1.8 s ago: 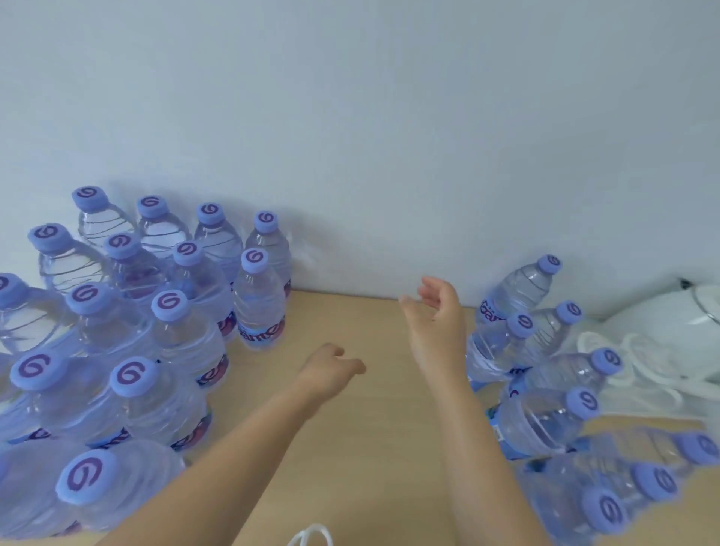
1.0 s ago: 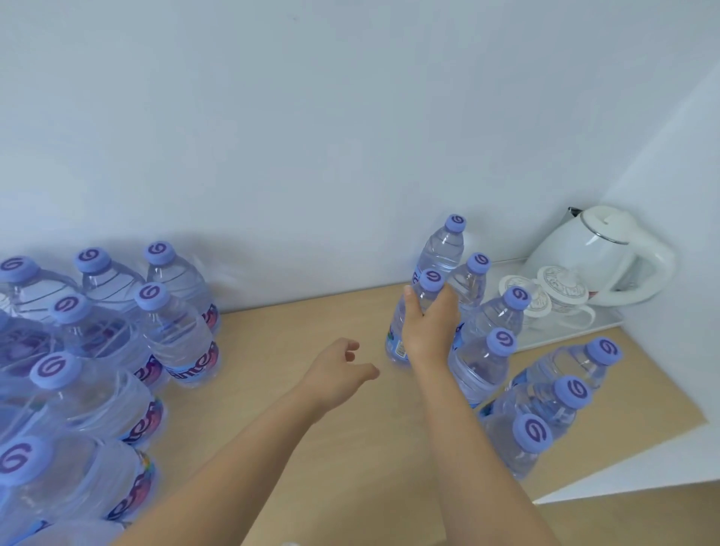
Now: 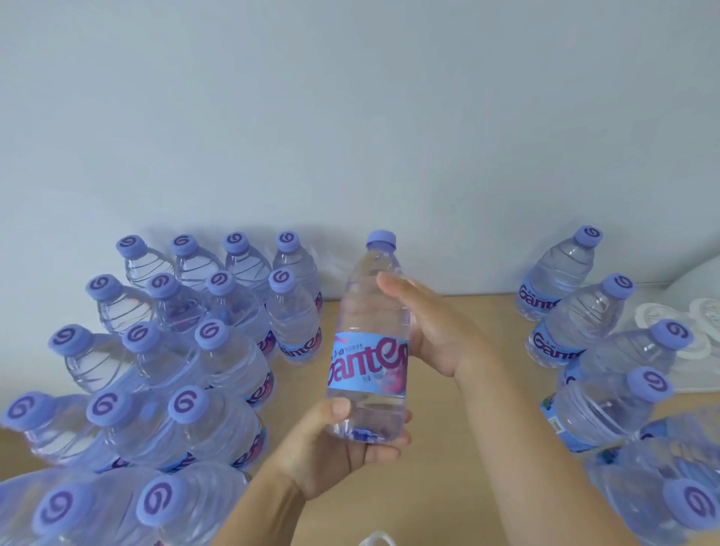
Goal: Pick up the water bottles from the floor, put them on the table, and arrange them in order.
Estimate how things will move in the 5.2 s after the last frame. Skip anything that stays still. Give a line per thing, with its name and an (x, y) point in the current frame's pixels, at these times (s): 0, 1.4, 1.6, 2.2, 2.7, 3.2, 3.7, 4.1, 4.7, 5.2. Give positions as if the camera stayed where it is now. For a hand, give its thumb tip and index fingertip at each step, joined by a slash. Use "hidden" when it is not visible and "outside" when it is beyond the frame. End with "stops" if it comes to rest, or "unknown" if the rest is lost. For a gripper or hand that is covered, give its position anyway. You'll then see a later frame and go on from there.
clear water bottle with blue cap: (371, 343) (288, 369) (289, 366) (289, 360) stops
clear water bottle with blue cap: (647, 501) (647, 501) (647, 501) (647, 501) (606, 504) (566, 452) (418, 399) (335, 409) (288, 421) (282, 421)
left hand: (369, 436)/(408, 408) (311, 415)/(298, 393) (317, 421)/(292, 398) (534, 524)/(505, 432) outside/(546, 467) outside/(527, 479) (410, 493)/(431, 476) (341, 511)/(349, 482) (324, 500)/(306, 454) (318, 462)/(298, 438)
right hand: (363, 281)/(359, 289) (274, 384)/(295, 336) (276, 382)/(299, 330) (508, 374)/(521, 373) (624, 428)/(642, 477) (660, 341)/(682, 383) (426, 328)/(419, 326) (321, 348)/(314, 336) (255, 451)/(281, 391) (248, 461)/(280, 385)

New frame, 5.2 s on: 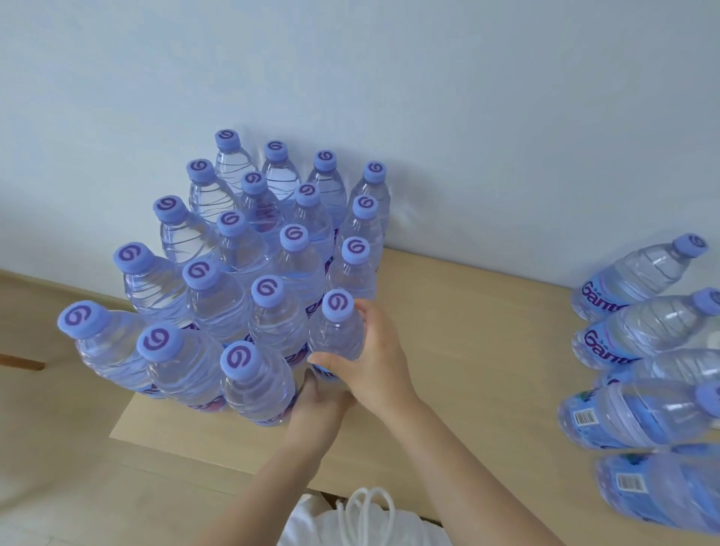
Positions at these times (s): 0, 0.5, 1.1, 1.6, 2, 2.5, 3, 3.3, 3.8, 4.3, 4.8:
clear water bottle with blue cap: (335, 335) (305, 313) stops
clear water bottle with blue cap: (664, 486) (664, 486) (710, 504) outside (378, 491) (342, 446) (330, 391) (322, 396) stops
clear water bottle with blue cap: (636, 414) (636, 414) (636, 414) (636, 414) (636, 414) (636, 414) (636, 414) (636, 414) (636, 414) (636, 414) (619, 385)
left hand: (359, 380)/(343, 356) (545, 478)/(546, 475) (584, 533)/(557, 443) outside outside outside/(332, 477) (318, 483)/(307, 416) (315, 470)/(305, 409) (369, 494)/(368, 465) (578, 442)/(567, 410) (593, 447)/(548, 383)
right hand: (304, 357)/(341, 303) (613, 365)/(624, 361) outside (646, 504)/(586, 444) (384, 415)/(404, 397) (301, 458)/(330, 413) (302, 406)/(333, 362) (301, 403)/(336, 359) (332, 415)/(382, 358) (669, 412)/outside (658, 344)/(681, 354)

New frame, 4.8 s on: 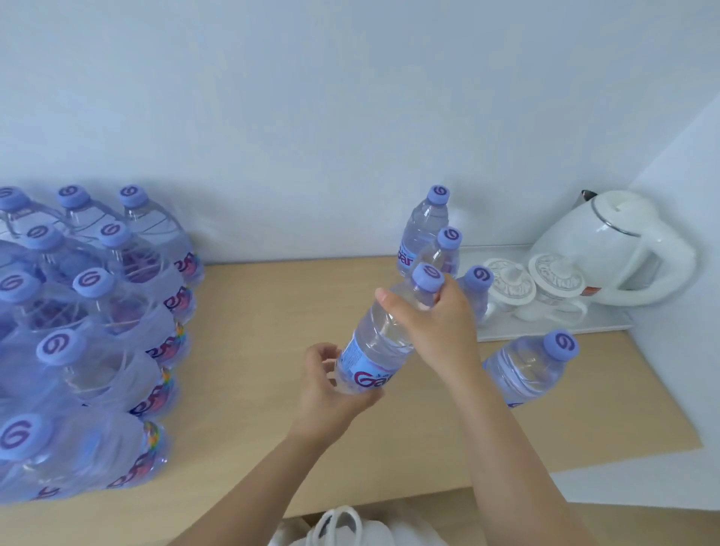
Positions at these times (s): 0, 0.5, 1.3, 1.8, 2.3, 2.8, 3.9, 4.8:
clear water bottle with blue cap: (386, 332) (301, 283) (216, 232) (206, 234) (205, 226) stops
clear water bottle with blue cap: (439, 254) (439, 254) (439, 254) (439, 254) (439, 254) (420, 277) (242, 254) (204, 275)
left hand: (383, 394)/(347, 349) (286, 360)/(281, 319) (244, 298)/(224, 278) (236, 292)/(220, 273) (340, 299)/(325, 272) (367, 313)/(359, 283) (262, 328)/(264, 302) (233, 323)/(209, 311)
right hand: (379, 289)/(408, 291) (294, 249)/(327, 239) (196, 241)/(220, 210) (184, 251)/(216, 218) (338, 231)/(343, 218) (437, 239)/(443, 239) (195, 221)/(218, 193) (181, 285)/(192, 242)

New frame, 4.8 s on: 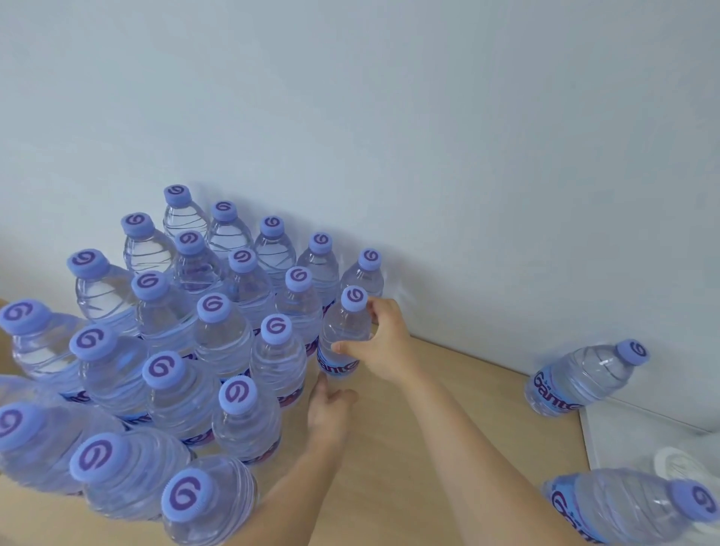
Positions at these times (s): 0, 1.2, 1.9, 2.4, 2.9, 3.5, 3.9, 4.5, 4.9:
clear water bottle with blue cap: (624, 507) (632, 529) (451, 445) (335, 394) (329, 386) (335, 376) stops
clear water bottle with blue cap: outside outside outside outside outside outside outside (547, 524) (442, 472)
left hand: (351, 392)/(327, 364) outside/(505, 470) outside/(432, 510) (339, 473)/(327, 428) (328, 453)/(327, 413) outside/(471, 516) outside outside outside
right hand: (330, 343)/(353, 302) (603, 475)/(650, 488) (452, 387)/(461, 365) (314, 399)/(339, 354) (304, 390)/(339, 351) (565, 470)/(574, 476) outside (605, 492)/(611, 501) (448, 414)/(459, 413)

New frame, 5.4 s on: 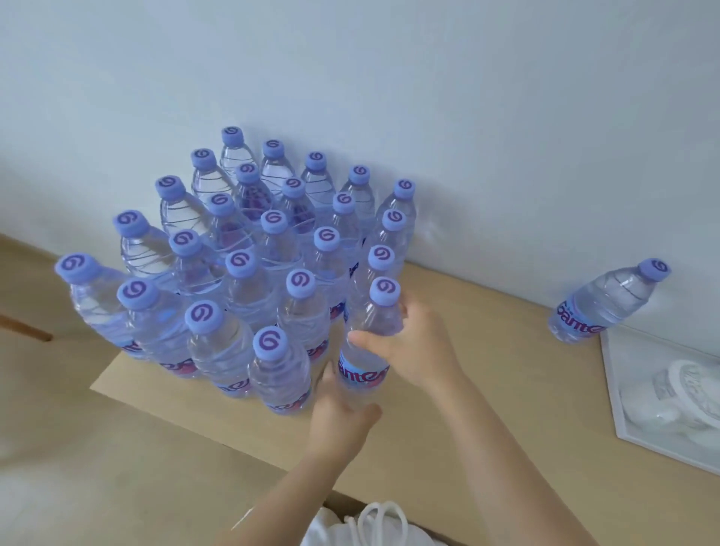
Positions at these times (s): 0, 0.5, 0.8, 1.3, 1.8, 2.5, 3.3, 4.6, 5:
clear water bottle with blue cap: (369, 338) (355, 337) (353, 338) (357, 338) (359, 325) stops
clear water bottle with blue cap: (605, 301) (605, 301) (605, 301) (605, 301) (605, 301) (566, 334) (354, 441) (327, 400) (314, 406)
left hand: (376, 409)/(365, 365) (354, 401)/(353, 368) (353, 406)/(352, 370) (357, 396)/(355, 374) (494, 383)/(494, 359) (490, 385)/(479, 346) outside/(348, 498) (204, 376)/(193, 388) (234, 334)/(214, 295)
right hand: (348, 331)/(370, 298) (329, 341)/(354, 303) (337, 346)/(352, 298) (345, 355)/(361, 301) (594, 296)/(647, 292) (561, 311)/(579, 305) (369, 387)/(373, 365) (309, 408)/(350, 375) (287, 361)/(328, 323)

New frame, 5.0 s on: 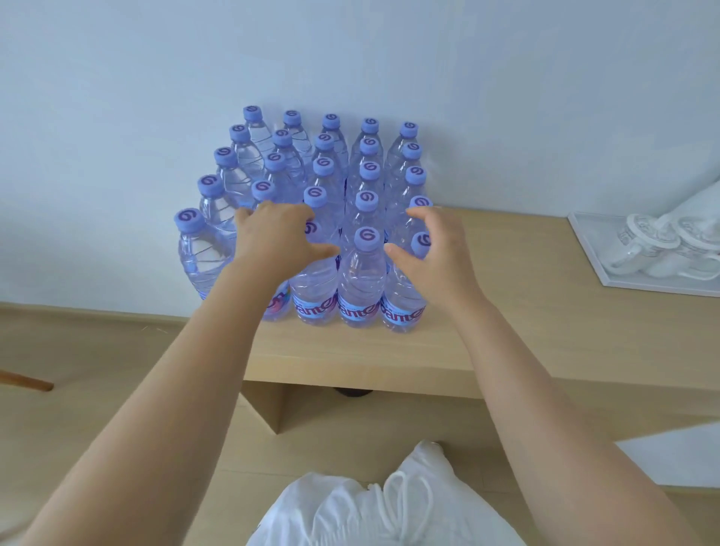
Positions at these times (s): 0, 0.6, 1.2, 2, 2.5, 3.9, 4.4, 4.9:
clear water bottle with blue cap: (405, 285) (405, 285) (407, 285) (415, 270) (415, 270) (405, 279) (399, 283) (399, 283)
left hand: (335, 242)/(305, 222) (327, 237)/(312, 221) (279, 239)/(270, 208) (200, 230)/(172, 192) (228, 253)/(181, 208) (265, 296)/(191, 256) (229, 245)/(188, 203) (274, 245)/(246, 227)
right hand: (387, 245)/(407, 212) (374, 258)/(380, 238) (411, 253)/(422, 240) (362, 243)/(382, 204) (354, 260)/(385, 224) (343, 303)/(438, 285) (305, 329)/(308, 324) (253, 335)/(277, 317)

